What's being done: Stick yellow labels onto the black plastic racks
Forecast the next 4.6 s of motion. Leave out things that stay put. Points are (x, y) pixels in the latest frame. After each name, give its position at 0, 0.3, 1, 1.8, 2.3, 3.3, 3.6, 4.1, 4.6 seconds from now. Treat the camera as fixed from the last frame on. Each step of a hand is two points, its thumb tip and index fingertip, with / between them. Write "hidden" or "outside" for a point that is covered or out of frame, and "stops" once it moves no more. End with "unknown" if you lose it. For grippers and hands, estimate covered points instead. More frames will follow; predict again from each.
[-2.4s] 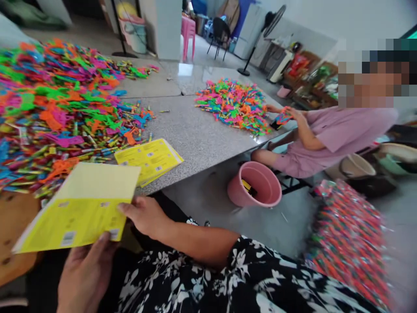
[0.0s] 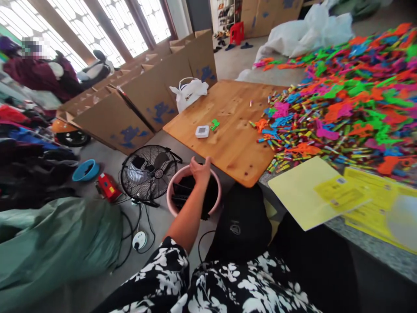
black plastic rack: hidden hidden (183, 181) (239, 184) (239, 184) (240, 184) (241, 185) (241, 184) (236, 178)
yellow label: hidden (325, 215) (286, 205) (249, 184) (254, 182) (256, 179) (253, 180) (247, 188) (244, 187)
left hand: (210, 157)/(198, 154) (193, 158)/(186, 156) (163, 174)/(182, 165) (224, 170)/(250, 167) (225, 170)/(251, 166) unknown

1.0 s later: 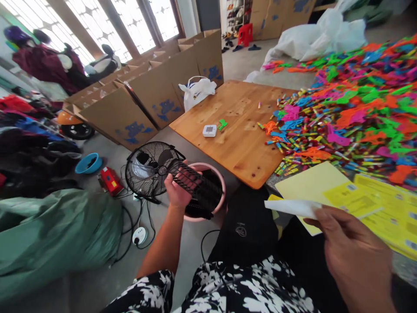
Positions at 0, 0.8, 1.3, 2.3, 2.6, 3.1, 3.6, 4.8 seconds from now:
black plastic rack: (189, 180) (246, 185) (246, 185) (247, 185) (247, 186) (248, 185) (243, 178) (248, 182)
yellow label: (295, 208) (259, 185) (264, 184) (266, 181) (263, 182) (256, 189) (251, 188) (260, 182)
left hand: (170, 172)/(187, 163) (232, 170)/(257, 168) (232, 170)/(258, 167) unknown
right hand: (312, 208)/(315, 209) (271, 204)/(272, 198) (270, 202)/(273, 198) (273, 200)/(275, 195) (270, 199)/(273, 196) (262, 207)/(264, 204) (257, 210)/(258, 203) (275, 200)/(271, 190)

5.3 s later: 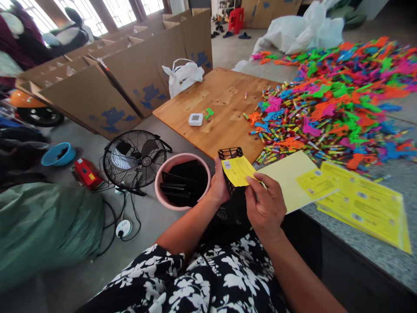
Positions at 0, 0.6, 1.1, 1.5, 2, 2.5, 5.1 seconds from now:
black plastic rack: (233, 170) (232, 170) (244, 172) (269, 194) hidden hidden hidden
yellow label: (239, 171) (235, 173) (246, 178) (265, 202) hidden hidden hidden
yellow label: (317, 183) (317, 183) (317, 183) (317, 183) (317, 183) (317, 183) (304, 220)
left hand: (216, 157)/(238, 156) (216, 154)/(237, 155) (241, 164)/(248, 160) (267, 181)/(262, 192) (201, 170)/(202, 170) (235, 175)/(233, 177) (177, 175)/(180, 169)
right hand: (250, 187)/(246, 177) (240, 192)/(237, 184) (251, 184)/(245, 189) (273, 183)/(261, 193) unknown

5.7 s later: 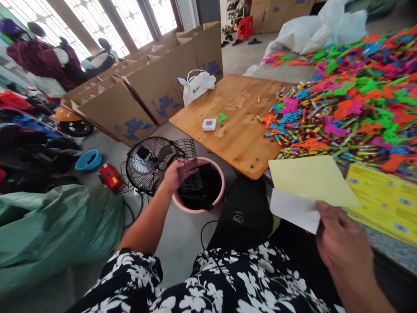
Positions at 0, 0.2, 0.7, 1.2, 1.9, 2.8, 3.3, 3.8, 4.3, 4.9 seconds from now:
pale yellow label backing sheet: (311, 181) (311, 181) (311, 181) (311, 181) (311, 181) (311, 181) (311, 181) (311, 181) (336, 173) (320, 202)
black plastic rack: (188, 165) (216, 174) (263, 194) (265, 202) (265, 200) (312, 215) hidden hidden hidden hidden
yellow label: (295, 210) (287, 202) (299, 174) (271, 182) (268, 188) (317, 221) hidden hidden hidden hidden
black plastic rack: hidden hidden hidden hidden hidden hidden hidden (191, 183) (209, 169) (285, 192)
left hand: (188, 166)/(193, 164) (209, 173)/(222, 167) (252, 168)/(271, 176) (254, 174)/(280, 189) (258, 173)/(275, 180) (304, 248)/(313, 240) (193, 199)/(194, 194) (185, 187)/(182, 183) (199, 175)/(202, 171) (277, 192)/(278, 182)
right hand: (314, 203)/(314, 208) (310, 191)/(306, 202) (314, 180)/(310, 174) (271, 194)/(270, 187) (259, 203)/(257, 195) (355, 211)/(350, 213) unknown

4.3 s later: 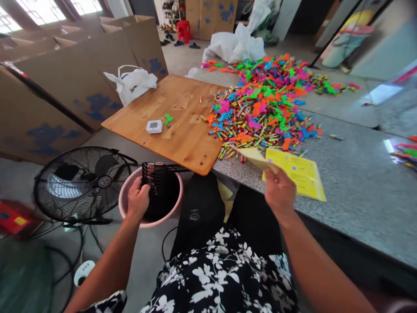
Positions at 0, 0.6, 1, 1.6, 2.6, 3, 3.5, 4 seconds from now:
pale yellow label backing sheet: (255, 158) (251, 184) (242, 193) (192, 138) hidden hidden hidden hidden
black plastic rack: (160, 175) (226, 181) (218, 186) (174, 159) (227, 164) (227, 157) (238, 169) (239, 170)
sheet of yellow labels: (295, 173) (295, 173) (295, 173) (295, 173) (273, 182) (254, 172) (257, 200) (255, 201)
yellow label: hidden hidden hidden hidden hidden (248, 151) (254, 173) (255, 177)
left hand: (149, 185)/(152, 179) (220, 184)/(221, 174) (211, 185)/(211, 184) (173, 164)/(168, 163) (224, 158)/(229, 142) (235, 175)/(233, 176) (239, 189)/(243, 187) (238, 188)/(245, 182)
right hand: (268, 169)/(265, 165) (268, 170)/(266, 171) (271, 176)/(258, 190) (222, 208)/(222, 207) (301, 186)/(299, 179) (269, 185)/(272, 177) (243, 183)/(243, 178) (264, 174)/(261, 176)

